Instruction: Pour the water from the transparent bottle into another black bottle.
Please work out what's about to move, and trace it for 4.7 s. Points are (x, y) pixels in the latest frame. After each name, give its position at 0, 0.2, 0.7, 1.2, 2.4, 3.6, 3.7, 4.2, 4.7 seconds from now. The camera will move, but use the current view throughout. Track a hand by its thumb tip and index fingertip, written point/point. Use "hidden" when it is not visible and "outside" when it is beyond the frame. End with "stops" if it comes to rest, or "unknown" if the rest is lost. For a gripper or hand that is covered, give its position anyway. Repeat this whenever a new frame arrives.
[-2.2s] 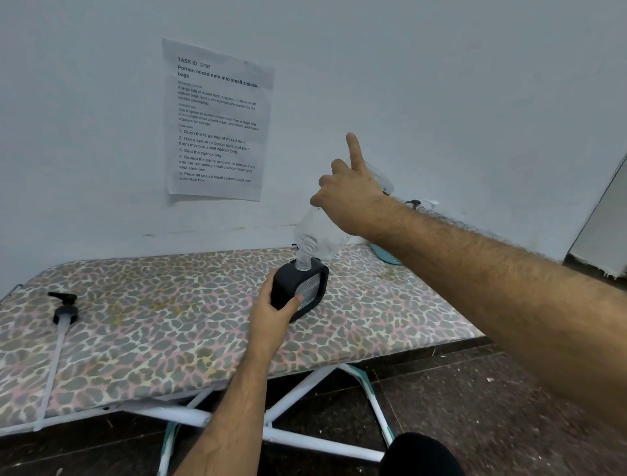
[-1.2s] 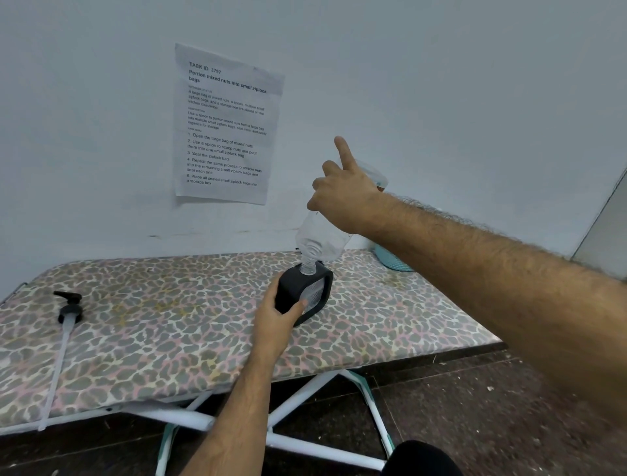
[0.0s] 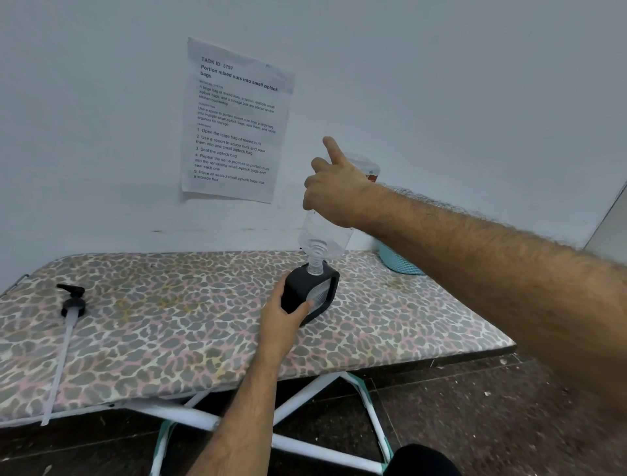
transparent plastic bottle: (332, 222) (330, 222) (332, 223) (359, 234) (402, 279) (406, 278) (408, 272) stops
right hand: (328, 195)/(318, 205) (326, 195)/(315, 206) (332, 194)/(319, 204) (383, 215)/(347, 206) (392, 297)/(418, 280) (395, 316)/(419, 305) (383, 320)/(392, 319) (335, 241)/(336, 245) (318, 250)/(325, 250)

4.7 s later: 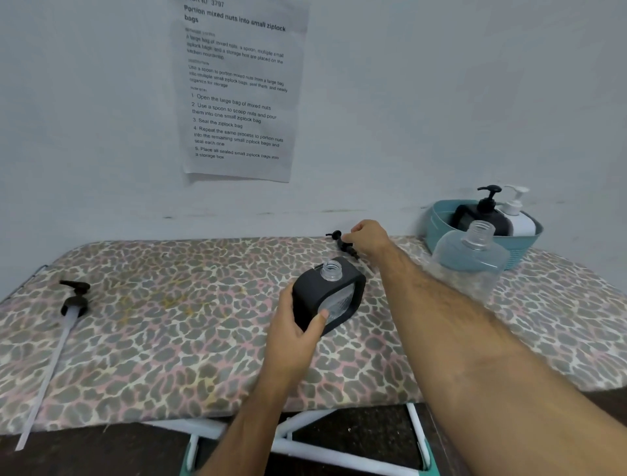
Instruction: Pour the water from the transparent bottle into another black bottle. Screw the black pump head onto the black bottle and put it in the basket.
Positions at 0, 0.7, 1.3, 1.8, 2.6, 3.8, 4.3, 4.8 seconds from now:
black pump head with short tube: (345, 244) (339, 220) (347, 197) (343, 226) (333, 256) stops
right hand: (346, 240)/(353, 240) (335, 226)/(338, 223) (343, 204)/(349, 191) (339, 235)/(345, 219) (327, 271)/(333, 251) (321, 283)/(334, 256) (320, 284)/(335, 260) (321, 284)/(340, 264)

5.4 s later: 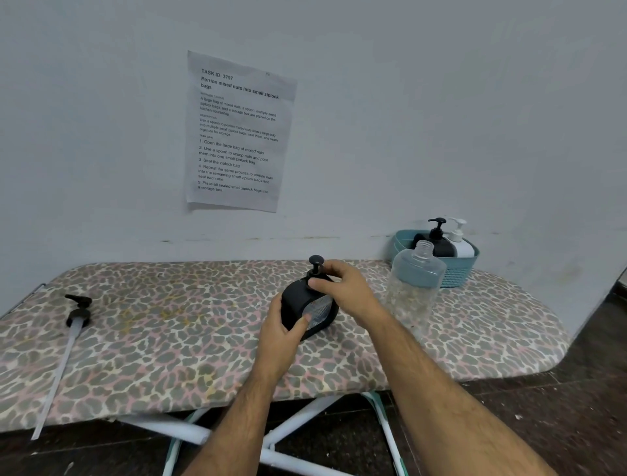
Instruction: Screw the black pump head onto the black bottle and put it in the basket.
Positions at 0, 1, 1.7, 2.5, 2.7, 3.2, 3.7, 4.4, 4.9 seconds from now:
black square bottle: (310, 307) (311, 308) (309, 307) (309, 309) (310, 308) (305, 308) (309, 306) (325, 243) (379, 187)
black pump head with short tube: (315, 274) (315, 273) (314, 273) (315, 273) (314, 273) (314, 272) (313, 272) (327, 203) (386, 148)
left hand: (308, 313)/(296, 288) (308, 314)/(295, 290) (308, 315)/(294, 292) (308, 315)/(294, 292) (307, 315)/(293, 292) (306, 315)/(294, 293) (308, 313)/(294, 289) (308, 239)/(306, 212) (361, 179)/(367, 159)
right hand: (309, 284)/(311, 274) (310, 282)/(307, 272) (306, 281)/(308, 265) (308, 283)/(310, 273) (305, 283)/(314, 273) (302, 274)/(315, 268) (317, 283)/(321, 274) (349, 237)/(351, 214) (399, 185)/(403, 168)

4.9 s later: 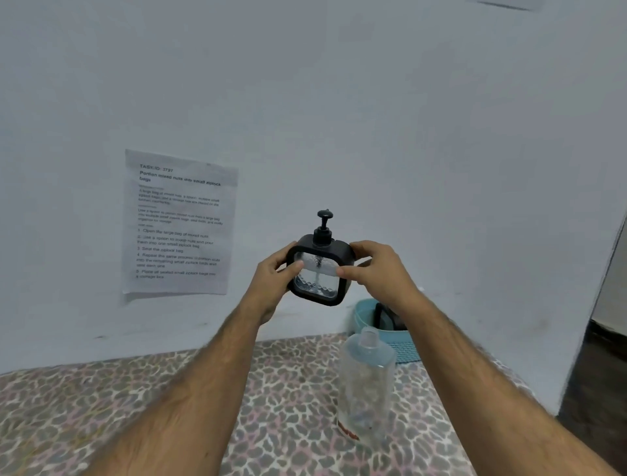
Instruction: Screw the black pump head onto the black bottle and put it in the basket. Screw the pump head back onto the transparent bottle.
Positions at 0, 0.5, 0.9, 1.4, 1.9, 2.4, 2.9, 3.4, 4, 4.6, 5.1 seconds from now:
transparent plastic bottle: (365, 389) (365, 389) (365, 389) (365, 389) (365, 389) (365, 389) (365, 389) (365, 389) (365, 389) (365, 389) (345, 381)
black square bottle: (319, 271) (368, 274) (376, 294) (376, 307) (376, 315) stops
black pump head with short tube: (322, 232) (371, 245) (379, 268) (375, 287) (376, 298) (375, 303) stops
left hand: (301, 263)/(305, 242) (350, 265)/(355, 252) (360, 283)/(361, 276) (361, 301)/(360, 291) (362, 308)/(364, 302) (362, 306)/(363, 318) (371, 309)/(369, 306) (373, 312)/(370, 304) (350, 322)/(343, 318) (334, 372)/(335, 361) (324, 391)/(323, 364)
right hand: (337, 269)/(342, 250) (373, 279)/(388, 265) (375, 297)/(391, 287) (370, 313)/(388, 304) (372, 320)/(387, 318) (386, 316)/(389, 326) (383, 316)/(387, 319) (383, 318)/(386, 322) (384, 319)/(381, 330) (384, 377)/(389, 360) (342, 396)/(359, 363)

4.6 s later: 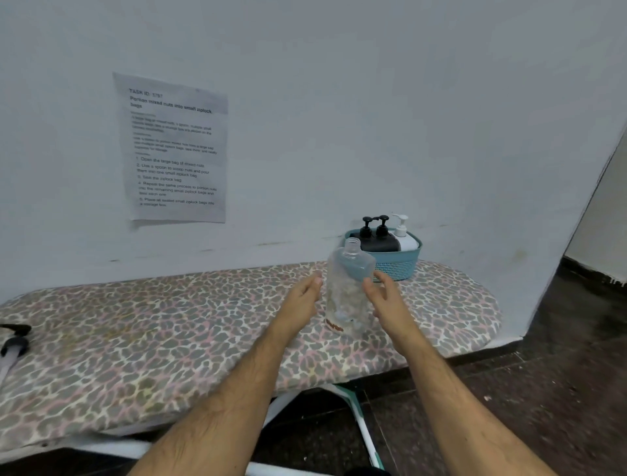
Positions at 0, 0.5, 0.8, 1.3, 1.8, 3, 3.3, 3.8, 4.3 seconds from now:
transparent plastic bottle: (350, 288) (331, 285) (275, 278) (193, 300) (192, 303) (190, 303) (190, 304) (201, 304) (211, 305)
black pump head with long tube: (15, 347) (15, 347) (15, 347) (15, 347) (15, 347) (61, 297) (91, 231) (91, 148) (114, 103)
left hand: (321, 277)/(323, 272) (311, 288)/(311, 270) (248, 290)/(252, 270) (160, 313)/(160, 292) (123, 314)/(123, 304) (80, 289)/(71, 306) (103, 225)/(109, 241) (100, 145)/(119, 148) (120, 100)/(140, 106)
right hand: (363, 276)/(370, 270) (327, 294)/(343, 272) (264, 295)/(286, 263) (177, 319)/(207, 278) (176, 321)/(195, 284) (177, 324)/(196, 285) (179, 324)/(197, 286) (194, 319)/(210, 284) (203, 322)/(216, 286)

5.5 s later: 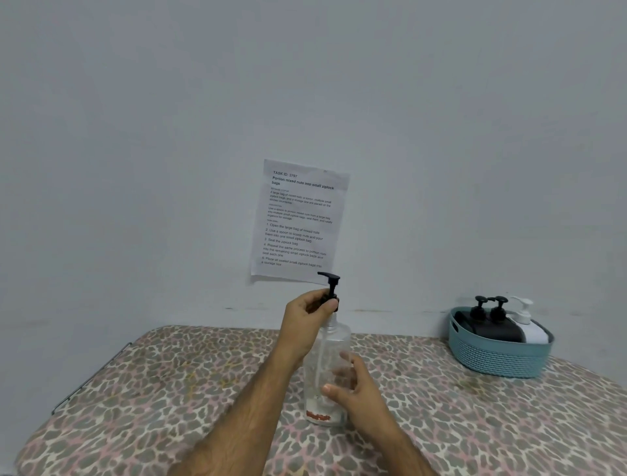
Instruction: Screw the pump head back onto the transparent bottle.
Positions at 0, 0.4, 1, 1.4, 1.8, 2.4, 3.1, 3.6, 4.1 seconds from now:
black pump head with long tube: (330, 300) (332, 313) (333, 315) (335, 318) (335, 316) (335, 319) stops
left hand: (334, 302)/(335, 292) (336, 316)/(337, 305) (343, 322)/(335, 311) (332, 320)/(341, 306) (349, 319)/(342, 307) (351, 321)/(344, 308) (347, 317)/(342, 304) (333, 318)/(327, 286) (351, 324)/(323, 286)
right hand: (323, 387)/(336, 352) (325, 392)/(338, 355) (310, 355)/(336, 317) (313, 351)/(339, 320) (312, 352)/(339, 319) (312, 352)/(338, 320) stops

